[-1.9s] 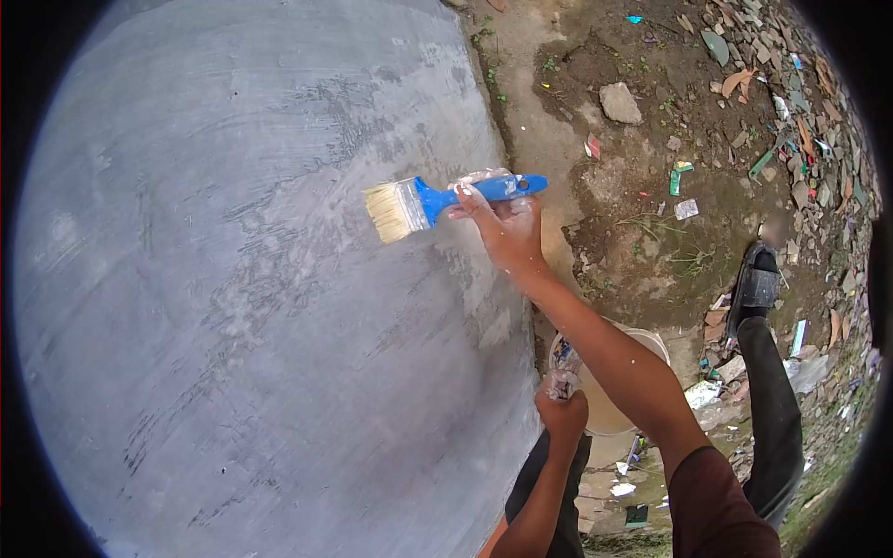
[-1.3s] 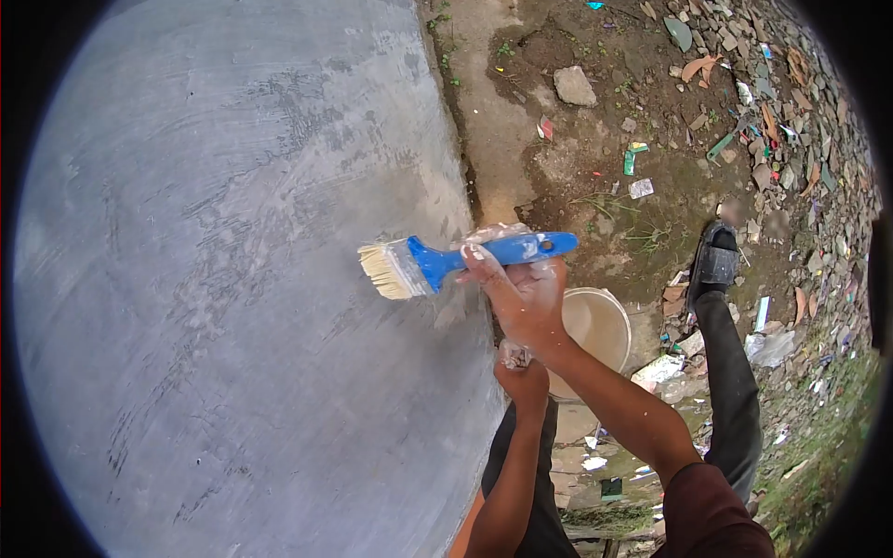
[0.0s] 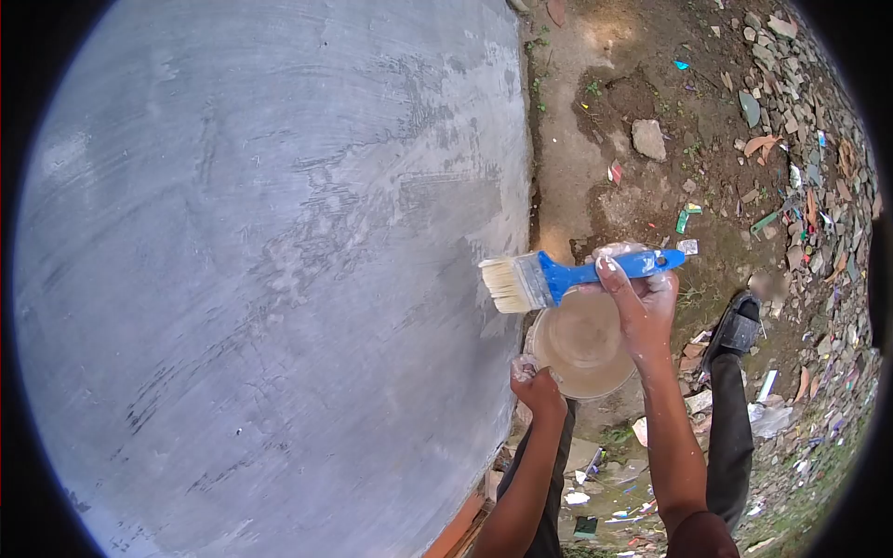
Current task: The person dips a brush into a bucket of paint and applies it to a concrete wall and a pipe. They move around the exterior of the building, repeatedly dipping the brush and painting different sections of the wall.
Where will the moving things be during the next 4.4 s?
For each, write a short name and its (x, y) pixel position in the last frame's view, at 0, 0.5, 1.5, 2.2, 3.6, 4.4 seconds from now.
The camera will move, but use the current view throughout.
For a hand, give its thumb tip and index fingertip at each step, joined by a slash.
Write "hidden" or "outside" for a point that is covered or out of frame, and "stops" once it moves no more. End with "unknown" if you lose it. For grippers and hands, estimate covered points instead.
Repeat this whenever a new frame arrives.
blue-handled paintbrush: (572, 275) (527, 176) (486, 201) (535, 185) (447, 141) (431, 289)
white plastic paint bucket: (583, 339) (598, 331) (616, 321) (608, 321) (592, 322) (581, 332)
left hand: (548, 366)/(535, 356) (549, 354)/(533, 347) (570, 334)/(557, 324) (555, 339)/(549, 332) (544, 349)/(531, 338) (534, 351)/(525, 343)
right hand: (601, 267)/(600, 259) (540, 173)/(539, 169) (490, 209)/(497, 200) (540, 186)/(545, 185) (481, 127)/(484, 124) (442, 294)/(451, 275)

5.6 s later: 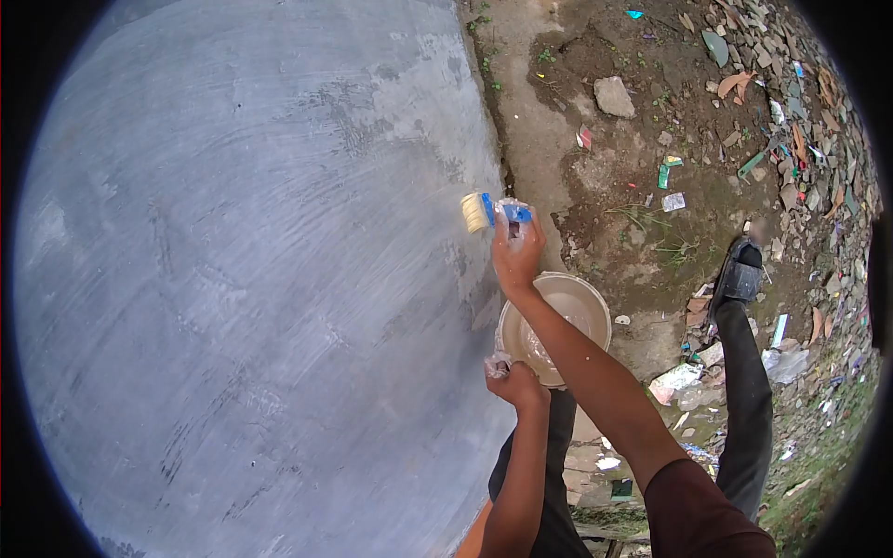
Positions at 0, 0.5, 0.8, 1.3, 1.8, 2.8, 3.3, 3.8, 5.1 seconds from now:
blue-handled paintbrush: (497, 211) (460, 355) (644, 348) (643, 383) (605, 382) (514, 333) (540, 280) (530, 335) (671, 443)
white plastic paint bucket: (555, 328) (575, 324) (594, 341) (634, 398) (575, 403) (563, 407) (564, 405) (560, 407) (674, 465)
left hand: (520, 363)/(508, 353) (537, 360)/(526, 352) (564, 384)/(546, 372) (617, 451)/(600, 436) (545, 431)/(530, 426) (536, 427)/(528, 429) (537, 425)/(532, 425) (531, 424)/(528, 424) (621, 510)/(614, 510)
right hand: (502, 215)/(508, 211) (476, 367)/(480, 354) (656, 352)/(656, 343) (647, 399)/(647, 383) (627, 377)/(618, 369) (528, 325)/(523, 317) (545, 279)/(544, 276) (541, 330)/(538, 326) (674, 457)/(676, 445)

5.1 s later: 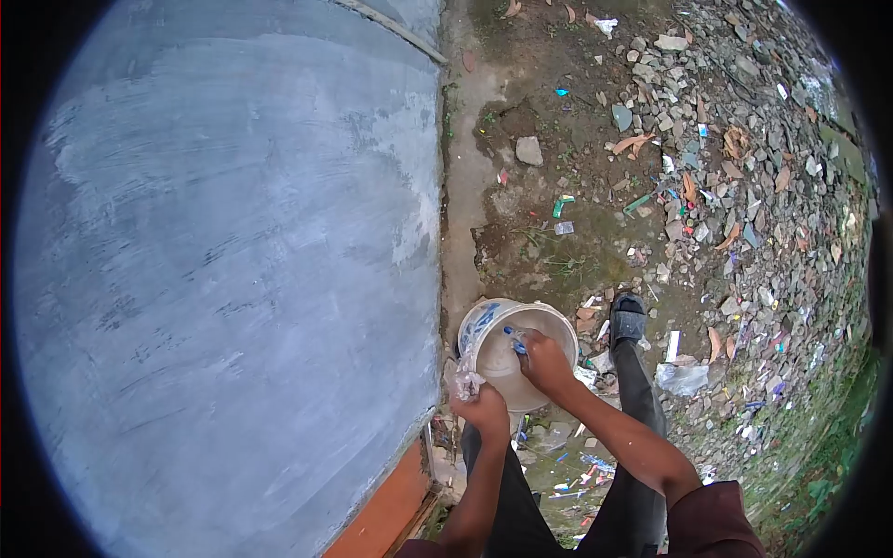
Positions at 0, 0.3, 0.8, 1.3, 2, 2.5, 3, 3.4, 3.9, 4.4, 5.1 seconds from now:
blue-handled paintbrush: (516, 342) (515, 310) (426, 241) (430, 241) (459, 237) (432, 264) (441, 261) (439, 233) (434, 243) (459, 228) (449, 215)
white plastic paint bucket: (516, 352) (502, 330) (480, 307) (482, 309) (523, 323) (528, 334) (514, 319) (505, 302) (501, 313) (502, 303) (501, 298)
left hand: (480, 388)/(473, 380) (464, 340)/(458, 338) (449, 320)/(443, 314) (456, 318)/(450, 317) (498, 340)/(499, 338) (509, 348)/(503, 334) (498, 335)/(505, 327) (476, 313)/(472, 303) (468, 319)/(466, 316) (475, 312)/(470, 307) (472, 303)/(466, 296)
right hand: (520, 354)/(521, 346) (526, 313)/(527, 306) (434, 237)/(432, 237) (432, 242)/(432, 244) (458, 236)/(461, 240) (443, 261)/(441, 260) (444, 260)/(444, 258) (446, 229)/(446, 228) (437, 242)/(437, 241) (460, 227)/(464, 232) (453, 212)/(456, 213)

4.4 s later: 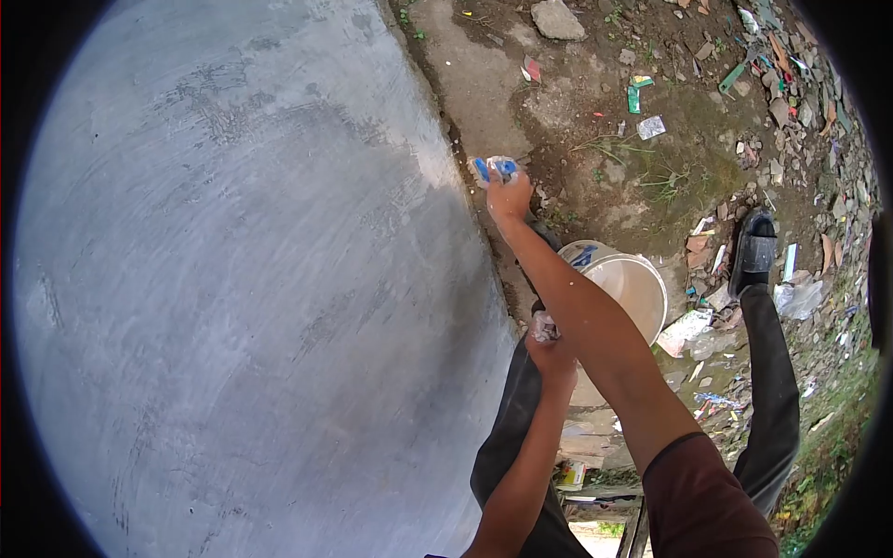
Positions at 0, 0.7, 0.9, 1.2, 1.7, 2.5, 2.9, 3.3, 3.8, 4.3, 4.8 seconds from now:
blue-handled paintbrush: (491, 170) (471, 161) (497, 137) (677, 206) (587, 226) (511, 63) (261, 13) (366, 24) (277, 38) (289, 62) (421, 48)
white plastic paint bucket: (614, 293) (611, 285) (604, 290) (596, 271) (598, 256) (557, 257) (572, 250) (536, 234) (543, 224) (538, 232) (544, 232)
left hand: (573, 319)/(564, 313) (567, 308)/(551, 296) (563, 314)/(546, 299) (556, 309)/(534, 297) (569, 306)/(546, 294) (539, 316)/(501, 295) (550, 288)/(523, 278) (514, 272)/(488, 260) (503, 259)/(483, 248) (508, 271)/(480, 256) (510, 268)/(483, 253)
right hand: (493, 169)/(501, 173) (477, 152)/(482, 153) (523, 124)/(516, 122) (708, 188)/(694, 180) (599, 238)/(590, 225) (528, 2)/(513, 17) outside (386, 2)/(388, 8) (300, 0)/(302, 16) (299, 51)/(302, 50) (421, 40)/(425, 45)

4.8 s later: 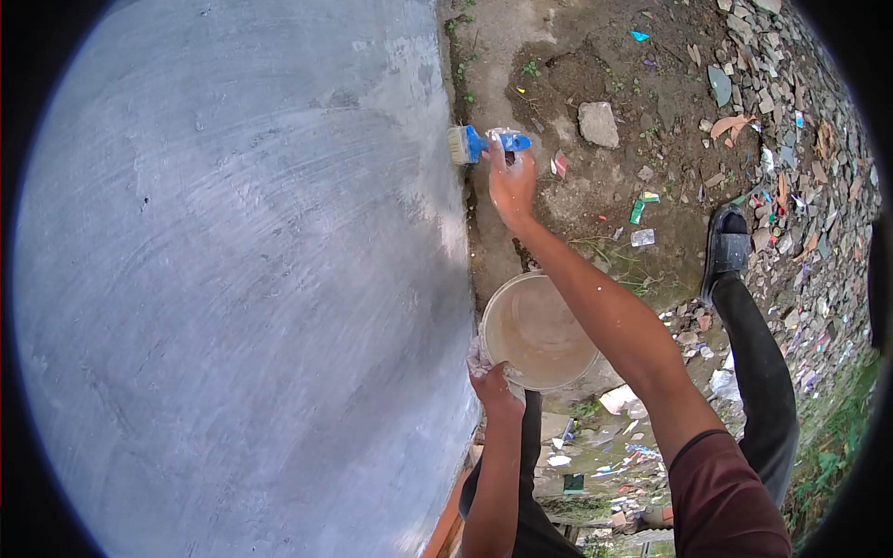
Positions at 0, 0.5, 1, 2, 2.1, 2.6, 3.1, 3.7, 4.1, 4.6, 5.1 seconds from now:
blue-handled paintbrush: (486, 144) (432, 214) (453, 188) (494, 269) (530, 291) (533, 301) (535, 306) (493, 224) (495, 223) (496, 221) (484, 216)
white plastic paint bucket: (540, 331) (537, 330) (533, 333) (529, 329) (529, 330) (541, 326) (528, 331) (504, 346) (509, 346) stops
left hand: (509, 355)/(487, 335) (505, 360)/(483, 338) (505, 358)/(485, 337) (502, 348)/(482, 336) (503, 348)/(479, 338) (515, 363)/(484, 348) (497, 361)/(471, 353) (474, 377)/(451, 369) (479, 377)/(459, 370) (484, 374)/(459, 362) (480, 373)/(455, 360)
right hand: (489, 138)/(489, 139) (462, 214)/(453, 201) (463, 191)/(460, 189) (521, 265)/(513, 259) (551, 289)/(546, 281) (535, 314)/(536, 300) (551, 315)/(553, 301) (516, 222)/(509, 218) (503, 228)/(506, 224) (507, 220)/(505, 216) (507, 209)/(502, 205)

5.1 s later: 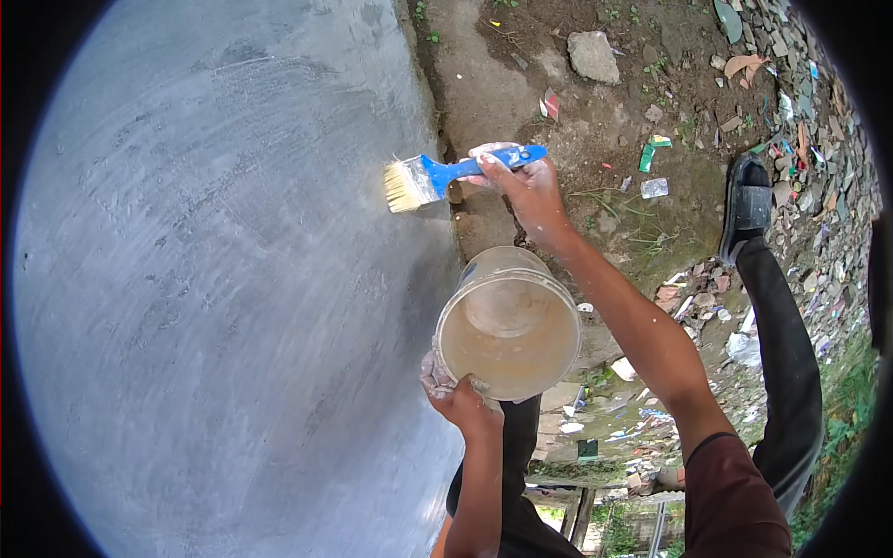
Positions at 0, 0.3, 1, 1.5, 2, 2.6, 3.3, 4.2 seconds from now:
blue-handled paintbrush: (456, 170) (472, 139) (648, 289) hidden outside outside outside outside
white plastic paint bucket: (508, 326) (507, 326) (572, 323) hidden (599, 125) (527, 209) (508, 217) (490, 179)
left hand: (470, 365)/(440, 351) (470, 364)/(439, 351) (524, 373)/(476, 362) (778, 539)/(648, 551) (493, 235)/(382, 209) (472, 262)/(443, 266) (458, 267)/(434, 263) (435, 225)/(412, 232)
right hand: (485, 158)/(479, 155) (482, 137)/(481, 133) (695, 279)/(679, 262) unknown

